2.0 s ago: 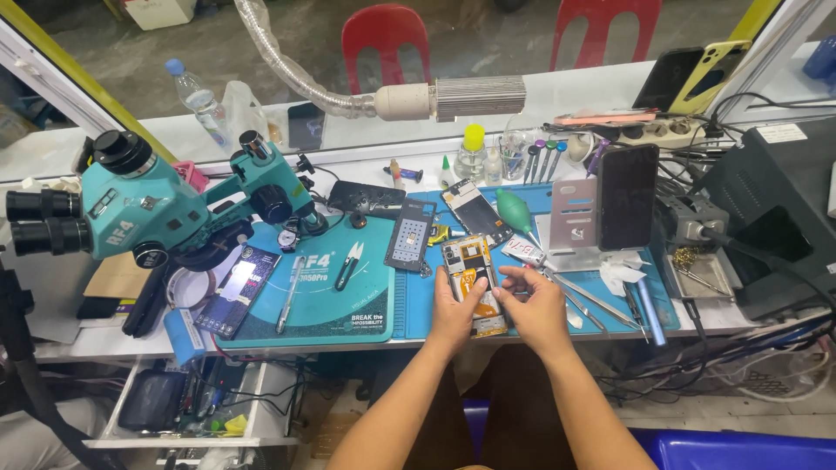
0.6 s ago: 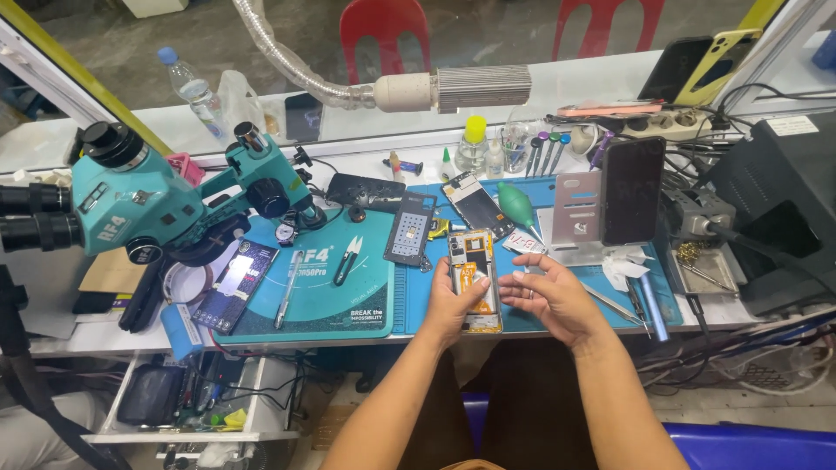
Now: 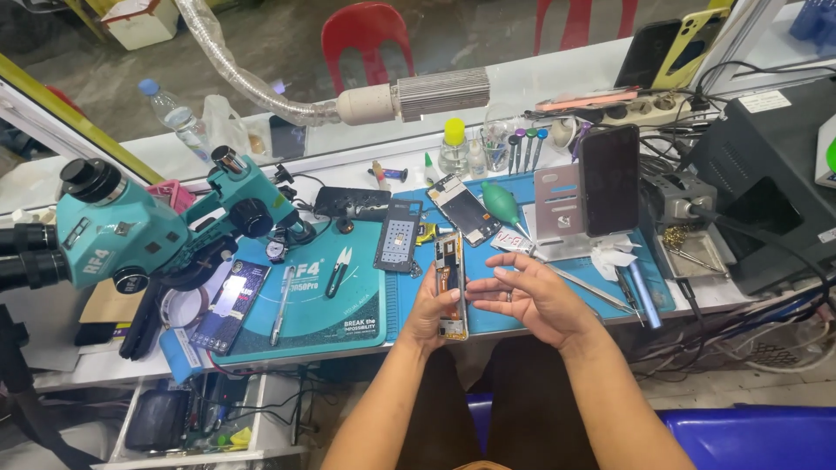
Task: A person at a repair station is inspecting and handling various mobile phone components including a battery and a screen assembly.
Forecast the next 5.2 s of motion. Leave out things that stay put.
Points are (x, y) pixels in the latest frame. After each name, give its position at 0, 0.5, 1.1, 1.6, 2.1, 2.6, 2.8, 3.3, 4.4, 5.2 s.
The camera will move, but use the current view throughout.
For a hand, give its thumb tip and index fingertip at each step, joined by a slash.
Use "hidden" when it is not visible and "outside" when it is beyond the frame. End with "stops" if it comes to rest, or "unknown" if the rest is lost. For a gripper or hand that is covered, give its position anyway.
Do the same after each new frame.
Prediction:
smartphone with open back and orange flex cable: (451, 285) (443, 281) (447, 283) (453, 285) (461, 288) (470, 287) (473, 286) (475, 281) (484, 264) (499, 261)
left hand: (465, 293)/(451, 267) (446, 286)/(444, 272) (454, 287)/(448, 267) (468, 293)/(454, 263) (478, 301)/(462, 262) (493, 290)/(460, 270) (502, 289)/(465, 275) (494, 291)/(461, 270) (494, 282)/(446, 229) (497, 281)/(468, 229)
right hand: (498, 270)/(490, 264) (489, 276)/(481, 269) (457, 291)/(455, 285) (469, 288)/(465, 286) (481, 292)/(480, 289) (498, 284)/(496, 279) (496, 286)/(499, 281) (499, 281)/(497, 282) (513, 270)/(510, 268) (512, 270)/(511, 269)

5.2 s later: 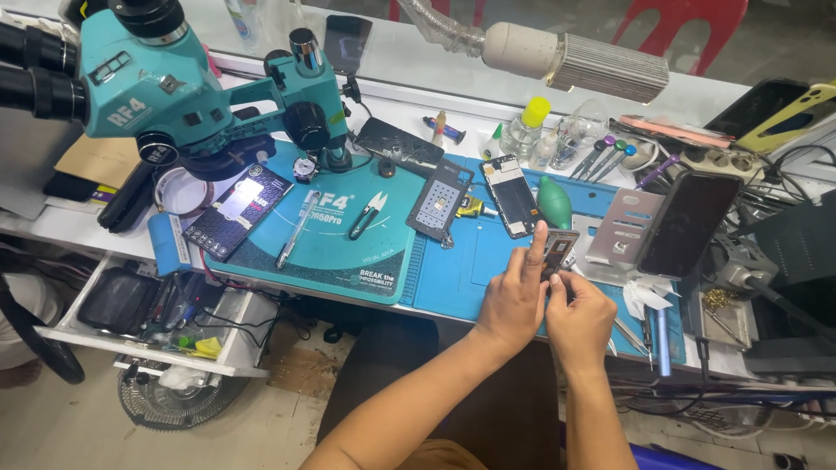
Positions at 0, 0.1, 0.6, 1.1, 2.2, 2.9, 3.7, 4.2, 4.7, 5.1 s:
smartphone with open back and orange flex cable: (551, 266) (551, 266) (528, 270) (517, 279) (538, 263) (506, 246) (508, 237) (499, 230) (479, 247) (486, 249)
left hand: (541, 286)/(543, 225) (541, 286)/(543, 225) (544, 287)/(510, 220) (543, 303)/(498, 216) (518, 270)/(515, 231) (505, 255)/(500, 237) (502, 256)/(495, 228) (494, 249)/(480, 218) (453, 232)/(507, 223) (458, 227)/(515, 229)
right hand: (557, 279)/(555, 277) (559, 277)/(554, 277) (545, 277)/(541, 278) (540, 274)/(534, 274) (548, 292)/(538, 286) (530, 279)/(526, 267) (529, 342)/(529, 329) (492, 378)/(485, 359) stops

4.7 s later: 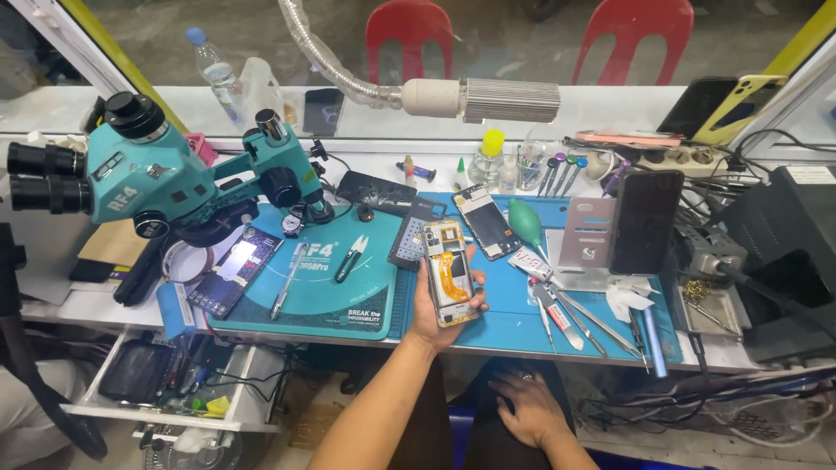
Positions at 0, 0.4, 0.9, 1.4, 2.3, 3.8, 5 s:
smartphone with open back and orange flex cable: (449, 272) (457, 273) (453, 273) (493, 270) (452, 278) (428, 306) (407, 277)
blue rotary glue-remover tool: (175, 309) (175, 309) (175, 309) (175, 309) (154, 344) hidden (496, 304)
left hand: (421, 260)/(474, 246) (427, 256)/(483, 251) (432, 278)/(467, 249) (287, 271)/(291, 259) (145, 351)/(106, 341) (418, 330)/(456, 286) (392, 266)/(421, 242)
right hand: (498, 401)/(488, 383) (497, 402)/(488, 382) (468, 309)/(499, 260) (475, 296)/(499, 259) (447, 312)/(478, 265) (488, 280)/(475, 265) (518, 280)/(498, 261)

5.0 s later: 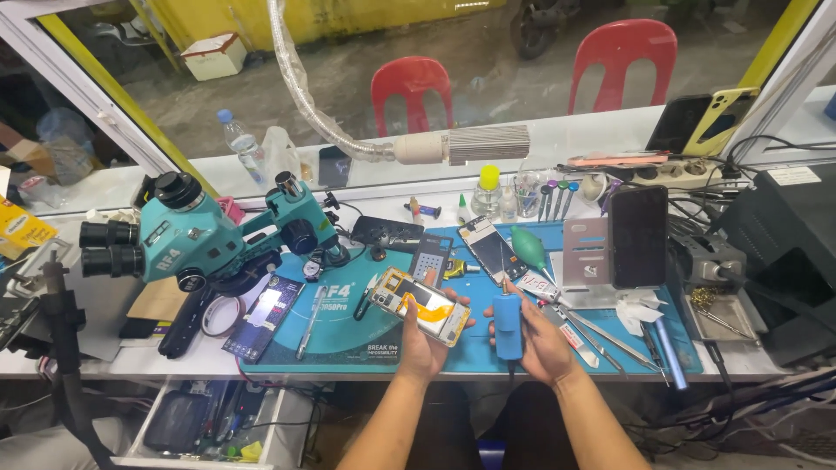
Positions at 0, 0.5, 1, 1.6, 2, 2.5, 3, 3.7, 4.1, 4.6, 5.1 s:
smartphone with open back and orange flex cable: (419, 307) (416, 309) (420, 306) (422, 290) (420, 291) (419, 286) (421, 287) (422, 285) (423, 285) (430, 277) (439, 276)
blue rotary glue-remover tool: (508, 326) (510, 338) (521, 331) (508, 347) (502, 351) (499, 351) (499, 351) (499, 350) (501, 349) (514, 345) (512, 350)
left hand: (404, 297)/(430, 273) (432, 298)/(410, 275) (446, 301)/(443, 281) (443, 299)/(419, 283) (454, 304)/(426, 280) (451, 302)/(429, 279) (453, 304)/(432, 279) stops
right hand: (526, 301)/(506, 284) (521, 310)/(501, 300) (515, 324)/(513, 309) (497, 348)/(505, 321) (491, 355)/(502, 324) (489, 354)/(500, 324) (487, 354)/(499, 324) (487, 354)/(499, 323) (488, 352)/(501, 320) (500, 347)/(516, 311) (499, 356)/(513, 328)

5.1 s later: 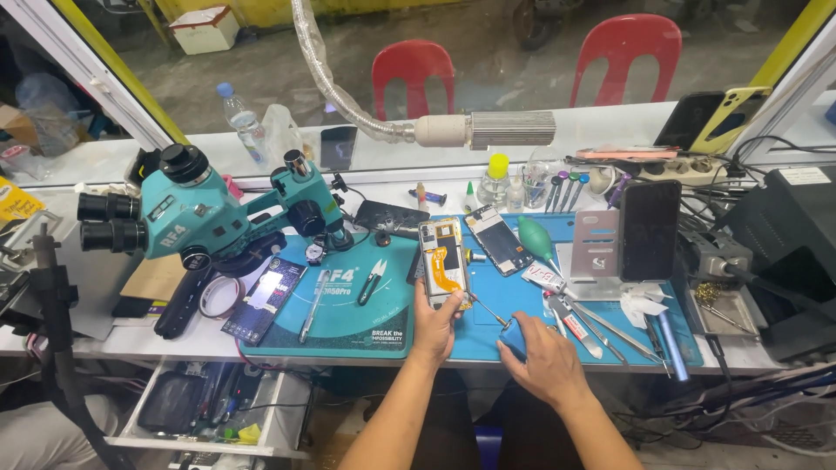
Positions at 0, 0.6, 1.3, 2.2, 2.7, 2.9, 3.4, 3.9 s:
smartphone with open back and orange flex cable: (444, 264) (449, 267) (452, 268) (456, 270) (459, 270) (460, 270) stops
left hand: (461, 291)/(439, 271) (464, 294)/(444, 267) (468, 295)/(451, 269) (471, 298)/(454, 269) (472, 300)/(453, 272) (472, 300)/(454, 273) stops

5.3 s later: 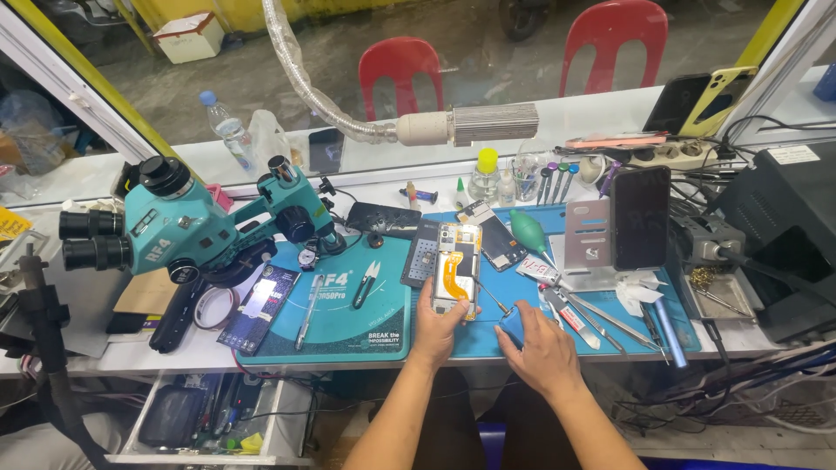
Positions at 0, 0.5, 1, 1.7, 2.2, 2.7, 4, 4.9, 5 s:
right hand: (499, 330)/(517, 305) (499, 329)/(519, 305) (500, 327)/(520, 303) (512, 324)/(533, 300) (502, 327)/(522, 303) stops

